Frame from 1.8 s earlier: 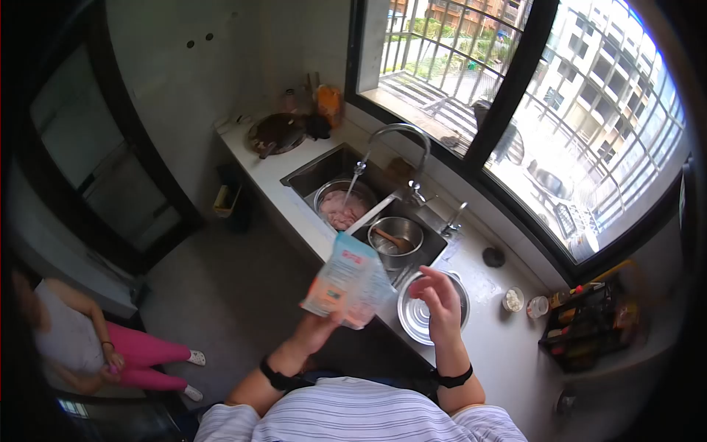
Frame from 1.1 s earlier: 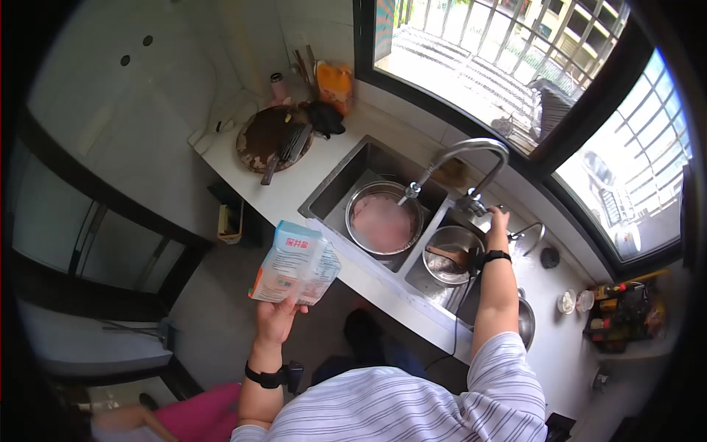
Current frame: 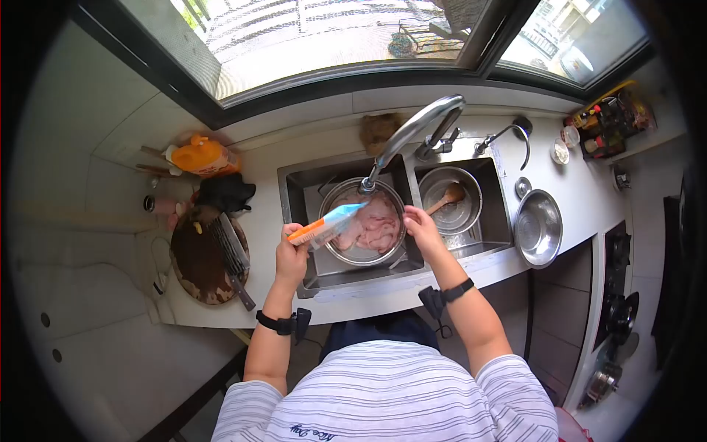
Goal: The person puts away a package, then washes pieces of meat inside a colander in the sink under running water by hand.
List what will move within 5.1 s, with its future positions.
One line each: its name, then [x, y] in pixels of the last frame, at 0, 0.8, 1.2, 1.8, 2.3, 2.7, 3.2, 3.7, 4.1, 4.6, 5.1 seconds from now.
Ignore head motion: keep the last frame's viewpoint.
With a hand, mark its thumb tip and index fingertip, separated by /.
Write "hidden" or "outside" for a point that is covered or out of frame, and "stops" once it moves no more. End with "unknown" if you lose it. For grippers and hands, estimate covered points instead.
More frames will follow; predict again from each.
blue and orange plastic packet: [328, 224] [322, 232] [351, 223] [306, 229] [304, 233] [300, 235] [595, 296] [653, 239] [664, 162] [640, 110] hidden
left hand: [308, 237]/[303, 232] [296, 241]/[294, 239] [331, 234]/[328, 232] [294, 242]/[288, 242] [291, 248]/[285, 246] [295, 259]/[305, 244] [581, 309]/[588, 300] [581, 236]/[579, 227] [611, 205]/[608, 195] [614, 257]/[612, 253] [613, 301]/[613, 301]
right hand: [404, 221]/[405, 207] [441, 242]/[438, 233] [452, 246]/[449, 237] [467, 254]/[464, 244] [466, 258]/[463, 248] [486, 279]/[484, 268] [591, 320]/[590, 313] [647, 253]/[644, 254] [660, 171]/[658, 171] [637, 117]/[637, 115] [639, 129]/[639, 128]

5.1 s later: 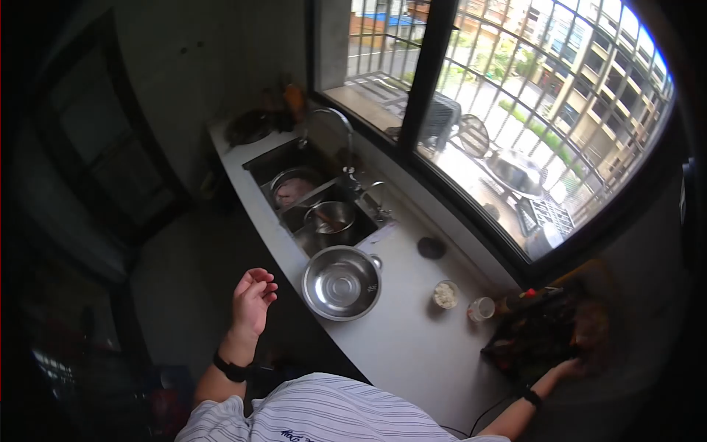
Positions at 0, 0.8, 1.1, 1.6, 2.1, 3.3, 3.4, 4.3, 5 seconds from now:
cleaver: [255, 132] [255, 132] [255, 132] [255, 130] [247, 123] [251, 118] stops
left hand: [264, 283]/[262, 273] [147, 206]/[148, 198] [202, 182]/[203, 177] [236, 140]/[233, 134] [230, 130]/[231, 124] [292, 174]/[294, 180] [298, 179]/[298, 185] [300, 179]/[302, 185] [292, 163]/[297, 173]
right hand: [583, 357]/[586, 360] [247, 213]/[253, 204] [266, 202]/[272, 196] [263, 157]/[266, 155] [265, 158]/[268, 158] [300, 191]/[307, 194] [298, 175]/[301, 178] [304, 175]/[303, 178] [289, 162]/[294, 169]

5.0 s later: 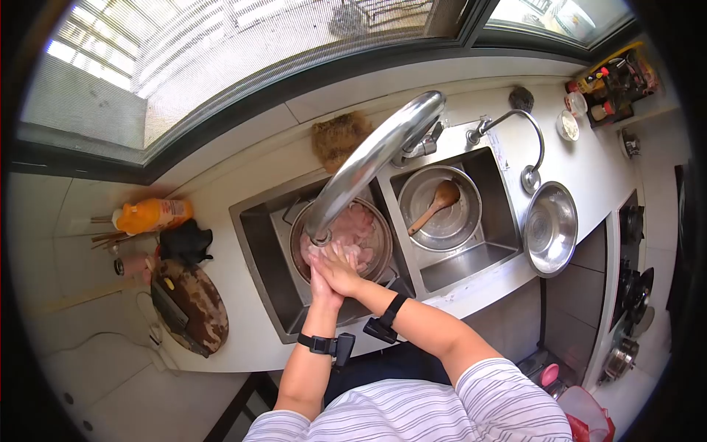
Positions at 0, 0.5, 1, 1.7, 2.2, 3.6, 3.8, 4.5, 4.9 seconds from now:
left hand: [312, 258]/[328, 249] [308, 261]/[326, 251] [299, 256]/[316, 253] [327, 251]/[339, 239] [328, 238]/[341, 232] [325, 253]/[335, 247] [325, 267]/[337, 250] [322, 241]/[334, 237] [327, 249]/[335, 242]
right hand: [313, 265]/[314, 252] [308, 254]/[302, 249] [330, 257]/[333, 247] [327, 259]/[331, 240] [324, 242]/[332, 223] [343, 245]/[347, 243] [354, 236]/[343, 242] [317, 260]/[324, 260] [376, 212]/[377, 208]

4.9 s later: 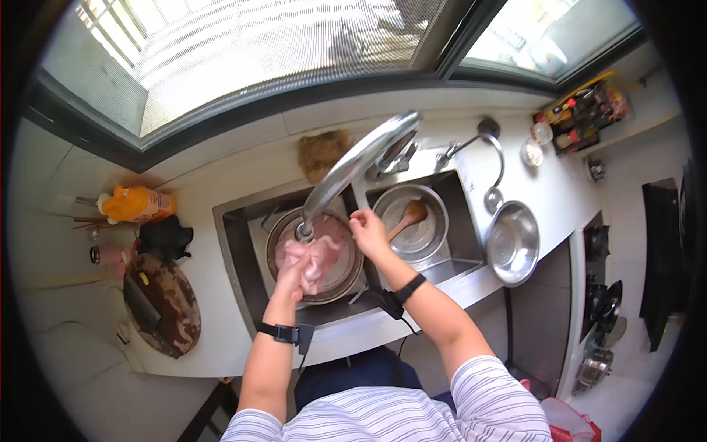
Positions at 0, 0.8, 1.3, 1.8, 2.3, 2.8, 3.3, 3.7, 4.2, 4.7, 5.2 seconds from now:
raw pink meat pieces: [313, 259] [299, 258] [296, 253] [309, 255] [303, 251] [299, 265] [290, 270] [296, 258] [298, 258] [297, 256] [310, 253]
chrome faucet lever: [407, 158] [407, 158] [412, 157] [418, 156] [423, 155] hidden hidden hidden hidden hidden hidden
left hand: [307, 250]/[313, 245] [310, 219]/[315, 220] [285, 240]/[288, 230] [299, 241]/[310, 239] [308, 244]/[312, 245] [307, 263]/[310, 256] [261, 265]/[266, 262] [306, 255]/[314, 255] [292, 265]/[291, 261] [289, 263]/[288, 261] [298, 251]/[312, 248]
right hand: [352, 219]/[354, 217] [307, 223]/[304, 221] [298, 234]/[291, 236] [330, 286]/[323, 278] [418, 156]/[417, 140] [314, 244]/[301, 254] [319, 264]/[317, 266] [296, 278]/[296, 270] [297, 262]/[301, 262] [305, 246]/[313, 238] [293, 269]/[301, 272]

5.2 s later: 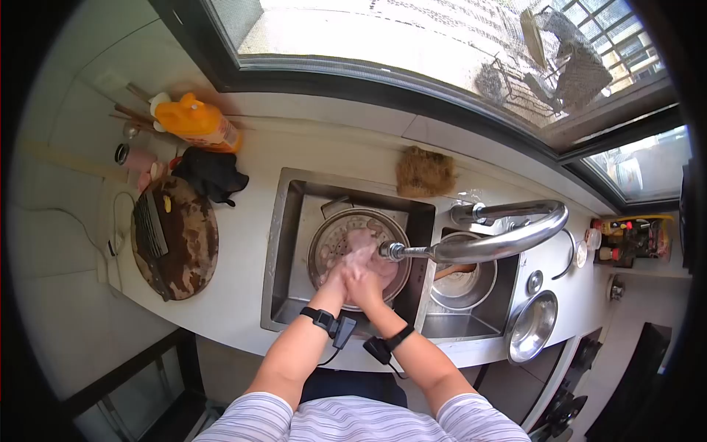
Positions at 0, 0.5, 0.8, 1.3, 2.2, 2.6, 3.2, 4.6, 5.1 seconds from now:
raw pink meat pieces: [363, 260] [360, 262] [354, 256] [347, 251] [350, 260] [351, 263] [352, 271] [362, 277] [346, 270]
left hand: [351, 252]/[365, 255] [351, 261]/[358, 255] [361, 271]/[366, 262] [383, 236]/[387, 233] [342, 248]/[350, 249] [354, 246]/[357, 242] [335, 251]/[341, 252] [348, 278]/[364, 252] [319, 254]/[329, 243]
right hand: [343, 271]/[348, 277] [380, 274]/[379, 274] [429, 260]/[429, 252] [510, 224]/[507, 221] [348, 238]/[354, 241] [360, 243]/[363, 241] [374, 259]/[370, 255] [395, 255]/[395, 243] [380, 250]/[373, 250]

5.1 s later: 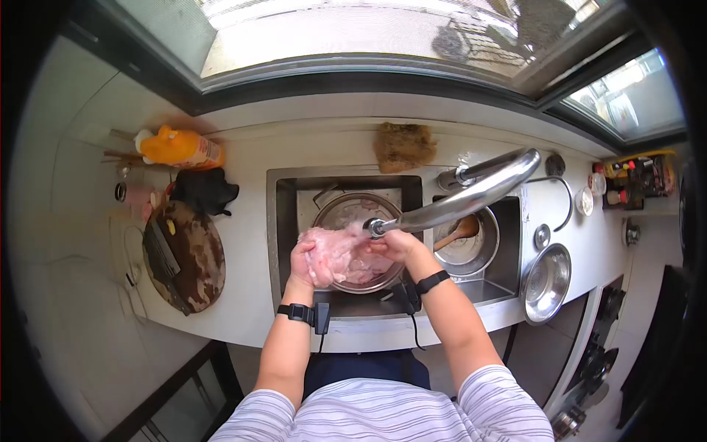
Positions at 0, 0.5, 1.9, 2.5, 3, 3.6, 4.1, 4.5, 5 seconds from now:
left hand: [312, 244]/[321, 231] [361, 248]/[363, 230] [343, 244]/[345, 243] [348, 242]/[352, 243] [309, 233]/[326, 226] [362, 214]/[365, 210] [378, 216]/[376, 218] [354, 217]/[347, 209] [355, 230]/[371, 233]
right hand: [370, 230]/[364, 231] [356, 233]/[354, 228] [347, 243]/[346, 235] [357, 229]/[360, 230] [363, 234]/[364, 238] [375, 206]/[368, 205] [368, 206]/[352, 216] [376, 213]/[365, 218] [352, 230]/[360, 222]

